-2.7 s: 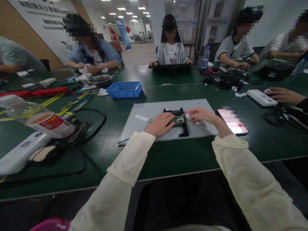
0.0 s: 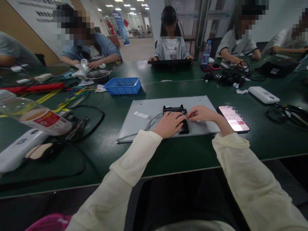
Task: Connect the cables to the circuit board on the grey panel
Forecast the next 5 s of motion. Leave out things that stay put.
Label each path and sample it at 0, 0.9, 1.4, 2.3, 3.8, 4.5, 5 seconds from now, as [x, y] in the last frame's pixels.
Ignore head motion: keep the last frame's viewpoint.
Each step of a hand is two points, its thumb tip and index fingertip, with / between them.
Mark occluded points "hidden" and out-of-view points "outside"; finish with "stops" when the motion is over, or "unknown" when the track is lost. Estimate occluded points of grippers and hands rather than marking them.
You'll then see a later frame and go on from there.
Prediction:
long white tape strip: [141, 115] [141, 115] [142, 115] [150, 122] [154, 125] [152, 127] [151, 130]
left hand: [183, 123]/[186, 119] [138, 108]/[136, 103] [138, 112]/[139, 111] [148, 117]/[149, 114] [154, 122]/[153, 119] stops
right hand: [191, 121]/[188, 120] [186, 112]/[183, 112] [185, 115]/[182, 116] [169, 118]/[162, 113] [155, 140]/[152, 134] [154, 145]/[153, 137] [148, 164]/[149, 139]

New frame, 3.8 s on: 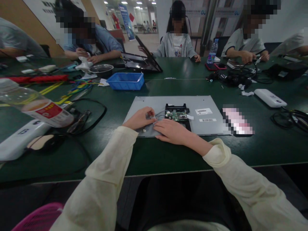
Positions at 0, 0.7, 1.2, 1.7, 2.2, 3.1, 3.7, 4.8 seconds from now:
long white tape strip: [156, 123] [155, 124] [154, 124] [156, 123] [154, 123] [149, 119] [148, 119] [127, 87]
left hand: [156, 120]/[154, 117] [156, 119]/[155, 117] [155, 118]/[155, 118] [155, 117]/[154, 116] [159, 113]/[153, 117] [147, 110]/[144, 117] [153, 114]/[150, 120] [114, 87]/[115, 93]
right hand: [156, 138]/[153, 131] [155, 143]/[153, 135] [147, 162]/[149, 136] [147, 157]/[151, 136] [138, 142]/[141, 133] [128, 148]/[133, 139] [131, 145]/[133, 135] [135, 145]/[136, 134]

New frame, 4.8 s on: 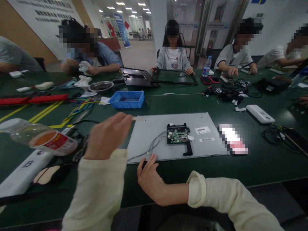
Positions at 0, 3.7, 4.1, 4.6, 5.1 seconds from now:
long white tape strip: [138, 118] [137, 129] stops
left hand: [128, 123]/[127, 125] [172, 116]/[172, 118] [169, 130]/[168, 122] [170, 134]/[169, 124] [170, 134]/[169, 124]

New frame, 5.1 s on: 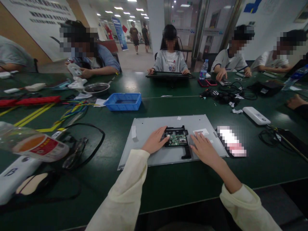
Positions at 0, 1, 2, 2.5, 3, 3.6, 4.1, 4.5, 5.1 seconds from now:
right hand: [192, 146]/[191, 136] [179, 120]/[177, 117] [181, 117]/[178, 117] [181, 117]/[178, 116] [182, 117]/[179, 117] [183, 123]/[180, 120] [181, 122]/[180, 121] [182, 118]/[180, 115] [180, 122]/[181, 121]

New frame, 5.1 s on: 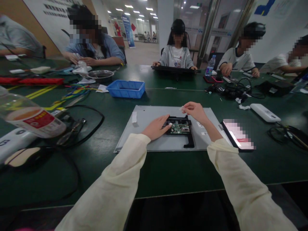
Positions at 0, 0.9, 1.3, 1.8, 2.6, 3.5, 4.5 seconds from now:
short white tape piece: [221, 126] [221, 126] [221, 126] [217, 124] [199, 124] [204, 125] [194, 129]
small white tape square: [183, 108] [171, 116] [173, 115] hidden hidden hidden hidden
right hand: [183, 109]/[184, 109] [174, 117]/[171, 117] [178, 115]/[174, 113] [219, 124]/[221, 122] [202, 124]/[200, 123] [206, 126]/[205, 125] [196, 130]/[193, 129]

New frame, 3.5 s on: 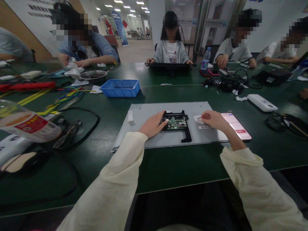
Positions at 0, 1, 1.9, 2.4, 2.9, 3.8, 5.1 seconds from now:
long white tape strip: [130, 116] [130, 116] [130, 116] [131, 116] [131, 117] [143, 113] [153, 126]
short white tape piece: [200, 119] [190, 124] [190, 123] [190, 123] [189, 123] [189, 123] hidden
right hand: [203, 120]/[201, 119] [192, 124]/[190, 124] [191, 121]/[188, 121] [192, 119]/[188, 119] [191, 121]/[187, 121] [191, 121]/[187, 121] [179, 129]/[171, 121]

